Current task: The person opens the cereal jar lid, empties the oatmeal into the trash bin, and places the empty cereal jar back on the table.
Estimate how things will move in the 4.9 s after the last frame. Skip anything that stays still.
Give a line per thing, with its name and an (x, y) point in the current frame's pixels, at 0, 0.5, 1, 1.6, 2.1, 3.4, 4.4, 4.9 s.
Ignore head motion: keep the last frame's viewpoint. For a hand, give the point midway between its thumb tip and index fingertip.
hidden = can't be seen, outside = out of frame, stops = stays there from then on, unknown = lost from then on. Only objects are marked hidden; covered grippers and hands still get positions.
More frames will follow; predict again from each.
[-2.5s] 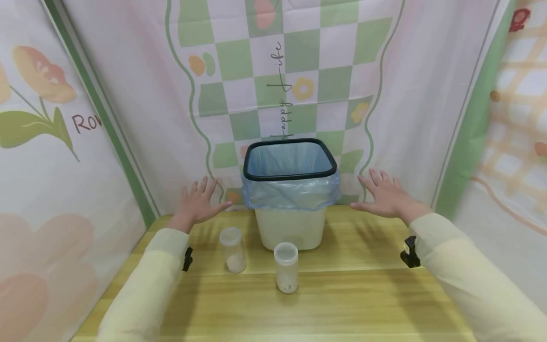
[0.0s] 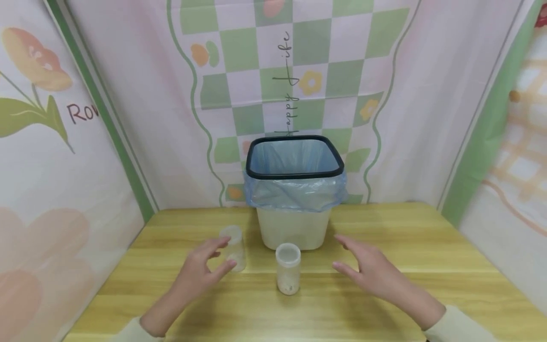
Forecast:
clear plastic cereal jar: (289, 271) (289, 271) (289, 271) (289, 271) (289, 272) (289, 275) (288, 284) (286, 279)
round translucent jar lid: (288, 254) (288, 254) (288, 254) (288, 254) (289, 254) (300, 256) (300, 263) (296, 259)
left hand: (244, 250) (275, 264) (291, 267) (302, 267) (303, 268) (306, 272) (302, 280) (299, 276)
right hand: (346, 250) (329, 257) (317, 258) (306, 256) (302, 257) (309, 257) (309, 265) (312, 259)

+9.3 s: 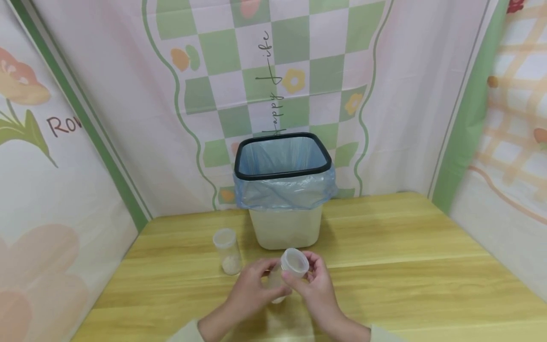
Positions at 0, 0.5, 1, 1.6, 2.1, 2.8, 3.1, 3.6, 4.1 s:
round translucent jar lid: (295, 261) (295, 264) (290, 261) (290, 259) (296, 263) (295, 262) (295, 261) (299, 257) (310, 250)
right hand: (303, 262) (303, 263) (299, 262) (301, 261) (301, 262) (301, 262) (303, 261) (305, 257) (317, 249)

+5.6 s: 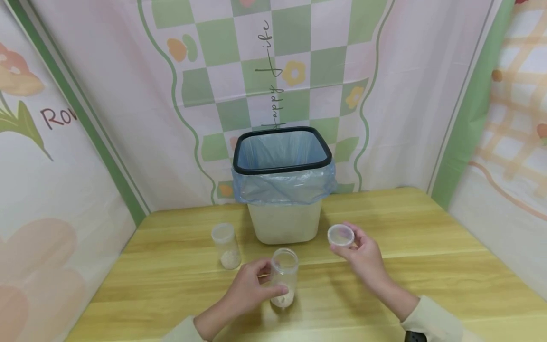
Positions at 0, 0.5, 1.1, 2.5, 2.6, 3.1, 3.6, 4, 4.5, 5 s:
round translucent jar lid: (340, 236) (345, 238) (346, 244) hidden hidden (346, 256) stops
right hand: (349, 235) (353, 237) (354, 244) (370, 265) (368, 265) (361, 263) (354, 264) (352, 265) (351, 266) (351, 259)

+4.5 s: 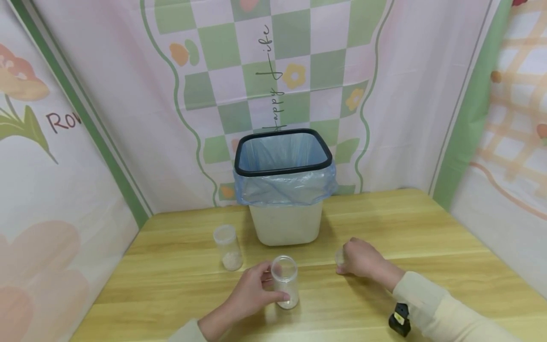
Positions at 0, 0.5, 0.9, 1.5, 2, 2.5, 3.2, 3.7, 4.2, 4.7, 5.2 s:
clear plastic cereal jar: (285, 282) (285, 282) (286, 281) (286, 280) (288, 278) (289, 275) (290, 274) (289, 273) (290, 274) (295, 271) (304, 268)
left hand: (297, 284) (296, 274) (297, 272) (297, 271) (294, 267) (292, 266) (291, 268) (289, 268) (290, 269) (283, 258) (270, 236)
right hand: (352, 267) (352, 260) (349, 263) (337, 268) (323, 267) (309, 270) (299, 272) (297, 273) (298, 273) (303, 271) (310, 268)

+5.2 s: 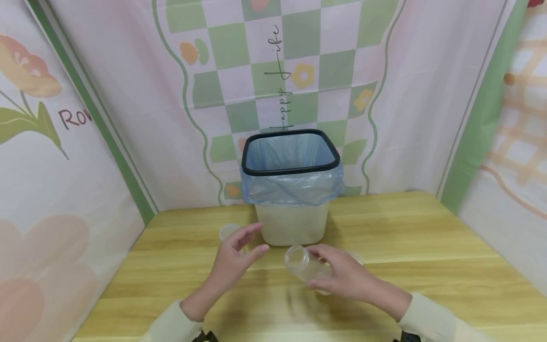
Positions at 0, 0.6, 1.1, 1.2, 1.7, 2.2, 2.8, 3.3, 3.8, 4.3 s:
clear plastic cereal jar: (310, 268) (322, 263) (333, 255) (336, 254) (347, 246) (358, 231) (371, 191) (370, 155) (354, 131) (334, 119)
left hand: (277, 236) (268, 200) (271, 180) (272, 177) (274, 170) stops
right hand: (316, 268) (328, 262) (340, 256) (343, 255) (354, 247) (366, 231) (380, 193) (379, 159) (365, 134) (346, 119)

